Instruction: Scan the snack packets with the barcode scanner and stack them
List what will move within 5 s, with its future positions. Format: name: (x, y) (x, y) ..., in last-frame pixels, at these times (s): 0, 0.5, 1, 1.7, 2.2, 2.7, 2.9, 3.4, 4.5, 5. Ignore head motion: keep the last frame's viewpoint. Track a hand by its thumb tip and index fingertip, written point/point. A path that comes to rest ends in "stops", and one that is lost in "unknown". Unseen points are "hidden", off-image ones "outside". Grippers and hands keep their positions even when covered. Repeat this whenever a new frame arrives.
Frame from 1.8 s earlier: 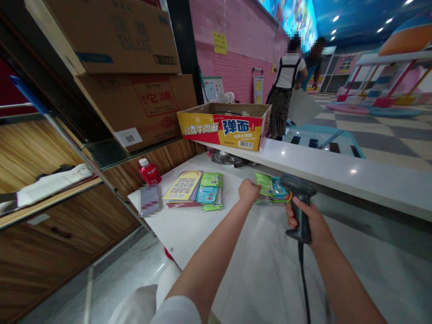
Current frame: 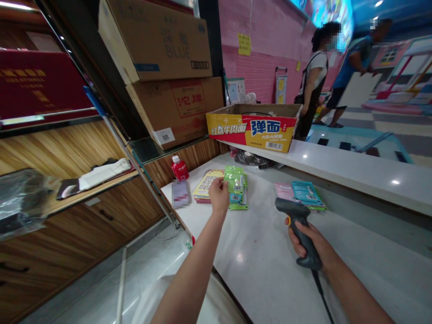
black barcode scanner: (300, 227) (299, 225) (299, 225) (301, 223) (328, 212) (323, 213) (319, 215) (299, 226) stops
green snack packet: (234, 179) (226, 176) stops
pink snack packet: (284, 192) (284, 192) (284, 192) (284, 192) (285, 191) (280, 190) (262, 187) (239, 191) (215, 173) (213, 176)
left hand: (227, 183)/(227, 180) (220, 175)/(220, 174) (206, 184)/(201, 185) (234, 185)/(232, 178) (283, 193)/(274, 195) (278, 192)/(271, 194) (262, 191)/(254, 190) (238, 200)/(236, 198) (209, 177)/(209, 174) (217, 183)/(217, 178)
right hand: (294, 221)/(288, 222) (293, 220)/(287, 223) (293, 221)/(286, 223) (293, 219)/(289, 220) (318, 207)/(313, 208) (313, 208)/(309, 209) (307, 210)/(304, 210) (287, 226)/(287, 225) (290, 220)/(286, 223) (291, 220)/(285, 222)

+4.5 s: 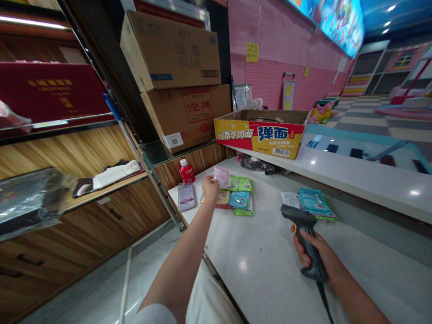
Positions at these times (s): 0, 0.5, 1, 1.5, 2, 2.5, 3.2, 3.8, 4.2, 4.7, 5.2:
black barcode scanner: (306, 235) (306, 235) (305, 233) (329, 224) (325, 226) (309, 243) (307, 242) (304, 238) (301, 237) (340, 224) (356, 219)
silver snack packet: (290, 199) (290, 199) (290, 199) (291, 200) (278, 199) (254, 205) (255, 207) (233, 198) (221, 192) stops
left hand: (215, 181)/(215, 178) (224, 187)/(223, 182) (236, 187)/(237, 182) (290, 205)/(280, 199) (279, 205)/(275, 205) (249, 208)/(247, 208) (249, 208)/(248, 209) unknown
right hand: (298, 229)/(294, 231) (299, 228)/(293, 231) (299, 227)/(293, 228) (317, 216)/(316, 218) (314, 219)/(313, 219) (298, 251)/(297, 243) (295, 247)/(295, 242) (293, 233)/(290, 234) (291, 234)/(289, 233) (325, 217)/(325, 219) (341, 212)/(336, 212)

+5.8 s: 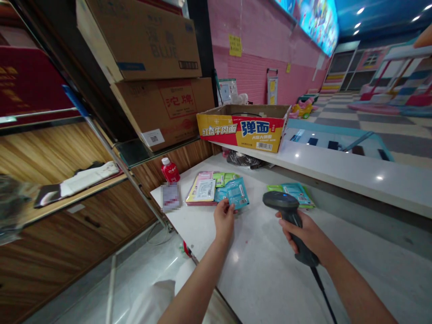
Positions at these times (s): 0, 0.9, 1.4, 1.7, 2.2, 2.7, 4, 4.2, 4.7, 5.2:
black barcode scanner: (291, 220) (283, 225) (287, 223) (288, 223) (289, 221) (304, 213) (293, 222) (289, 228) (289, 226) (284, 226)
blue snack packet: (236, 193) (234, 196) (215, 180) (222, 187) (224, 182) (224, 186) stops
green snack packet: (273, 193) (273, 193) (273, 193) (273, 193) (273, 193) (273, 193) (240, 198) (237, 197) (237, 198) (205, 173)
left hand: (236, 203)/(231, 202) (235, 206)/(231, 204) (213, 184)/(211, 184) (217, 188)/(216, 183) (232, 197)/(235, 189) (245, 199)/(245, 192) (235, 203)/(234, 203) (233, 203)/(232, 202) (232, 204)/(232, 202) (200, 179)/(200, 177)
right hand: (277, 219)/(279, 216) (270, 223)/(273, 224) (274, 220)/(275, 220) (275, 219)/(277, 220) (276, 219)/(277, 219) (288, 210)/(292, 213) (280, 220)/(281, 220) (276, 226)/(280, 228) (276, 221)/(277, 223) (274, 222)/(272, 220)

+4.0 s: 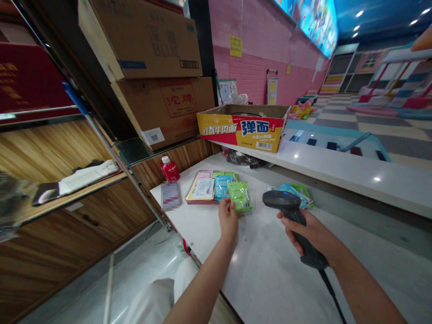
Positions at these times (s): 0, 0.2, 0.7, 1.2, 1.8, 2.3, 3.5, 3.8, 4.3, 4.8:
black barcode scanner: (292, 220) (288, 225) (288, 223) (283, 223) (282, 223) (284, 220) (332, 205) (323, 207) (309, 213) (304, 213)
green snack packet: (240, 196) (237, 195) (237, 196) (205, 172) (206, 176) stops
blue snack packet: (290, 191) (290, 191) (290, 191) (290, 191) (290, 191) (290, 191) (274, 189) (260, 187) (265, 193) (256, 194)
green snack packet: (302, 192) (302, 192) (302, 192) (302, 192) (302, 192) (302, 192) (288, 187) (276, 185) (277, 189) (277, 189)
left hand: (235, 201)/(233, 201) (232, 201)/(232, 201) (232, 202)/(232, 201) (200, 177)/(200, 176) (199, 181)/(204, 177) (222, 185)/(230, 179) (300, 205)/(305, 203) (283, 208)/(292, 197) (265, 201)/(256, 206) (250, 199)/(244, 200)
right hand: (279, 218)/(280, 218) (275, 223)/(279, 226) (275, 219)/(276, 220) (273, 220)/(271, 218) (272, 218)/(270, 218) (273, 214)/(273, 216) (318, 197)/(315, 199) (310, 199)/(308, 201) (298, 207)/(297, 208) (296, 205)/(292, 208)

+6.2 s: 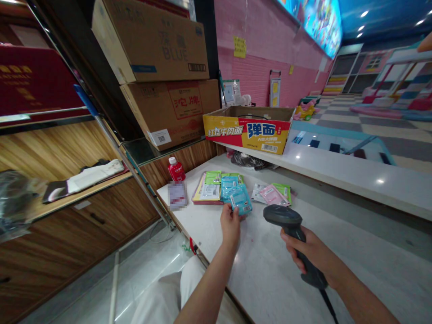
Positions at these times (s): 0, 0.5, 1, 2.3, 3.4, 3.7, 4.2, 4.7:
black barcode scanner: (294, 237) (295, 235) (296, 231) (318, 218) (295, 235) (295, 235) (296, 234) (302, 228)
blue snack packet: (241, 201) (235, 191) (222, 177) stops
pink snack packet: (271, 195) (271, 195) (271, 195) (275, 195) (243, 201) (243, 201) (209, 186) (210, 185)
left hand: (238, 206)/(236, 208) (231, 197)/(230, 199) (215, 178)/(213, 178) (277, 203)/(262, 191) (241, 204)/(238, 202) (241, 205)/(238, 201) (203, 185)/(203, 183) (220, 187)/(220, 179)
right hand: (279, 233)/(284, 237) (280, 230)/(281, 232) (282, 226)/(282, 229) (302, 210)/(307, 216) (280, 233)/(285, 235) (279, 232)/(285, 236) (282, 232)/(283, 232) (286, 225)/(290, 226)

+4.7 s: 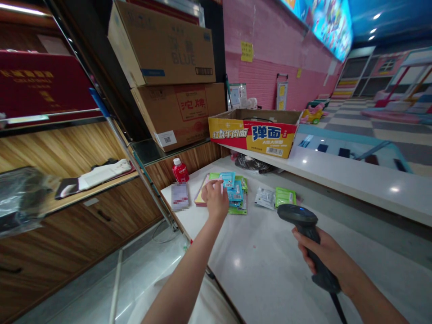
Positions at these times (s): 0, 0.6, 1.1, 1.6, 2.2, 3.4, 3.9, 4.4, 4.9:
silver snack packet: (265, 197) (268, 194) (260, 196) (252, 216) (252, 215) (216, 180) stops
silver snack packet: hidden hidden (266, 200) (266, 200) (266, 200) (266, 200) (267, 197) (267, 198) (251, 209)
left hand: (223, 189)/(223, 182) (268, 201)/(261, 193) (258, 199)/(257, 198) (245, 212)/(244, 212) (247, 214)/(244, 213) (210, 181)/(207, 179) (261, 198)/(262, 196) (266, 211)/(263, 198) (246, 217)/(243, 210)
right hand: (291, 232)/(295, 233) (296, 226)/(299, 228) (296, 226)/(299, 229) (287, 240)/(290, 242) (285, 239)/(289, 242) (289, 235)/(290, 237) (297, 226)/(300, 229) (296, 226)/(299, 228) (288, 242)/(288, 239)

